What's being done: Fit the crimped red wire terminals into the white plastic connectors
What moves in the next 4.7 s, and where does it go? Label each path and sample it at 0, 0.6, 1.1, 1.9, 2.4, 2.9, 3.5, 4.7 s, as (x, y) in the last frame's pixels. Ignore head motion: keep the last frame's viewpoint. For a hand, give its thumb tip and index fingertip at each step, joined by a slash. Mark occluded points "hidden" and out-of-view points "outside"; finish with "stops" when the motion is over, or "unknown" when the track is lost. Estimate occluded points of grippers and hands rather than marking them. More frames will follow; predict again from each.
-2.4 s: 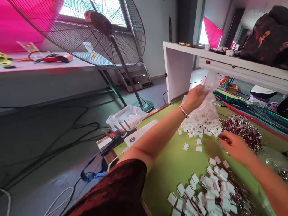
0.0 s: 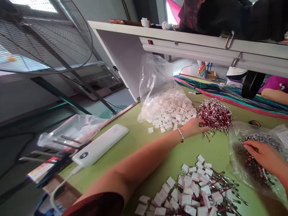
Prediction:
short red crimped wire: hidden hidden (203, 115) (214, 142) (205, 145) (205, 148) stops
short red crimped wire: hidden hidden hidden hidden hidden hidden (199, 115) (212, 131)
left hand: (209, 128)/(205, 125) (203, 128)/(205, 131) (204, 114)/(204, 115) (216, 143)/(215, 147) (209, 135)/(210, 136) (206, 132)/(206, 135) (201, 115)/(200, 117) (209, 132)/(211, 133)
right hand: (244, 146)/(241, 145) (253, 142)/(249, 141) (242, 141)/(243, 143) (221, 145)/(219, 148) (215, 150)/(213, 153) (242, 140)/(241, 139) (246, 141)/(242, 137) (228, 143)/(224, 139)

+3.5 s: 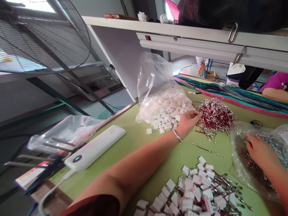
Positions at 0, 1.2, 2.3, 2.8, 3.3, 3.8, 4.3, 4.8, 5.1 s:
short red crimped wire: (200, 115) (213, 132) (206, 149) stops
short red crimped wire: hidden hidden hidden hidden hidden hidden hidden (214, 133) (219, 143)
left hand: (202, 115)/(201, 117) (211, 132)/(212, 134) (208, 132)/(206, 134) (204, 130)/(203, 133) (201, 124)/(205, 123) (208, 125)/(208, 127) (196, 137)/(201, 138) (212, 134)/(214, 136) (220, 145)/(218, 152)
right hand: (248, 142)/(245, 138) (231, 144)/(226, 140) (221, 151)/(217, 149) (247, 141)/(245, 141) (246, 150)/(243, 150) (247, 143)/(246, 145) (240, 146)/(239, 147) (226, 146)/(226, 151) (225, 144)/(223, 148)

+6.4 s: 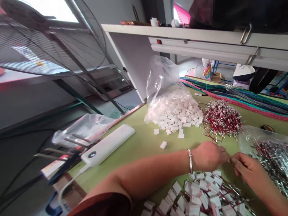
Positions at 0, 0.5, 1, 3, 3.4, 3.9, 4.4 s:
short red crimped wire: (229, 158) (213, 156) stops
short red crimped wire: hidden hidden hidden (222, 153) (212, 151) stops
left hand: (224, 160)/(223, 160) (203, 133)/(205, 133) (207, 130)/(206, 132) (222, 153)/(220, 153) (213, 140)/(212, 141) (209, 135)/(217, 134) (204, 141)/(206, 144)
right hand: (231, 158)/(235, 171) (243, 151)/(238, 153) unknown

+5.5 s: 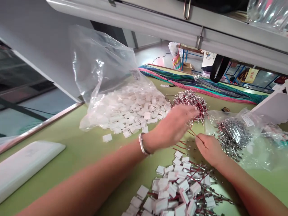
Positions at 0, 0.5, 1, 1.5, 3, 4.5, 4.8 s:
white plastic connector: (145, 130) (145, 130) (145, 130) (145, 130) (145, 130) (145, 130) (150, 134)
short red crimped wire: (193, 133) (183, 145) hidden hidden hidden hidden hidden
short red crimped wire: hidden (188, 123) (191, 130) (194, 137) hidden hidden hidden
short red crimped wire: hidden hidden hidden hidden (195, 136) (188, 128) (185, 131)
left hand: (190, 127)/(200, 118) (188, 124)/(185, 133) (194, 132)/(192, 137) (192, 137)/(192, 141) (193, 135)/(194, 139) (144, 130)/(147, 129) (151, 136)/(155, 135)
right hand: (197, 138)/(198, 147) (213, 135)/(208, 133) (202, 135)/(202, 138) (197, 140)/(197, 146) (198, 136)/(198, 139) (192, 131)/(191, 134) (188, 133)/(189, 136)

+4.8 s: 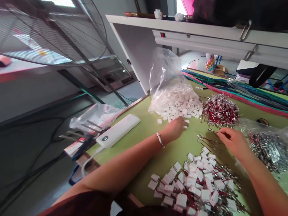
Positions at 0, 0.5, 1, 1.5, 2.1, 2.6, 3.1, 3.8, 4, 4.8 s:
white plastic connector: (185, 127) (198, 126) (204, 131) (206, 137) (204, 132) (206, 139) (207, 137) hidden hidden hidden
white plastic connector: (187, 121) (187, 121) (187, 121) (187, 121) (187, 121) (187, 121) (187, 121) (187, 122) (190, 123) (199, 129)
short red crimped wire: (215, 131) (213, 132) (213, 133) (212, 139) (211, 137) (210, 142) (210, 140) hidden hidden hidden
left hand: (186, 128)/(188, 128) (199, 127)/(199, 126) (204, 132)/(208, 131) (208, 138)/(208, 137) (206, 133)/(205, 132) (208, 139)/(206, 138) (210, 135)/(206, 136) (189, 124)/(190, 122) (192, 125)/(195, 123) (202, 127)/(204, 127)
right hand: (218, 133)/(217, 136) (214, 135)/(215, 144) (211, 136)/(213, 146) (210, 140)/(214, 148) (211, 138)/(215, 146) (208, 140)/(214, 151) (208, 140)/(211, 149) (214, 132)/(215, 133) (216, 132)/(215, 135) (209, 134)/(208, 138)

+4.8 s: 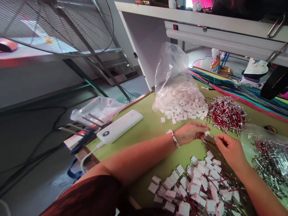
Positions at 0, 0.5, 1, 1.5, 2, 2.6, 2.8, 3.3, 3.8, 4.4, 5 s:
white plastic connector: (207, 133) (209, 136) (209, 141) hidden hidden hidden hidden hidden hidden hidden hidden
white plastic connector: (169, 131) (169, 131) (179, 131) (189, 131) (199, 131) (207, 133) (208, 134) (207, 135) (210, 139) hidden hidden
white plastic connector: (174, 121) (174, 121) (174, 121) (174, 121) (174, 121) (174, 121) (174, 121) (174, 121) (174, 121) (181, 118) (203, 132)
pair of short red crimped wires: (213, 137) (214, 139) (215, 143) hidden hidden hidden hidden hidden hidden hidden hidden
pair of short red crimped wires: hidden hidden hidden (206, 143) (214, 136) (212, 138) (213, 138) (213, 140) (214, 142) hidden hidden
pair of short red crimped wires: hidden hidden hidden hidden hidden hidden hidden hidden hidden (215, 143) (210, 136)
left hand: (208, 130)/(210, 131) (212, 133)/(208, 134) (214, 138)/(210, 134) (173, 134)/(172, 131) (202, 128)/(200, 132) (210, 132)/(211, 132) (210, 133)/(210, 133) (211, 135)/(211, 134) (214, 140)/(211, 138) (182, 121)/(181, 116) (205, 129)/(203, 132)
right hand: (215, 138)/(214, 142) (216, 140)/(216, 143) (215, 143)/(215, 150) (208, 148)/(210, 151) (218, 138)/(217, 141) (213, 140)/(213, 147) (213, 141)/(214, 147) (214, 142)/(216, 149) (211, 143)/(211, 149) (212, 169)/(217, 179) (215, 138)/(215, 141)

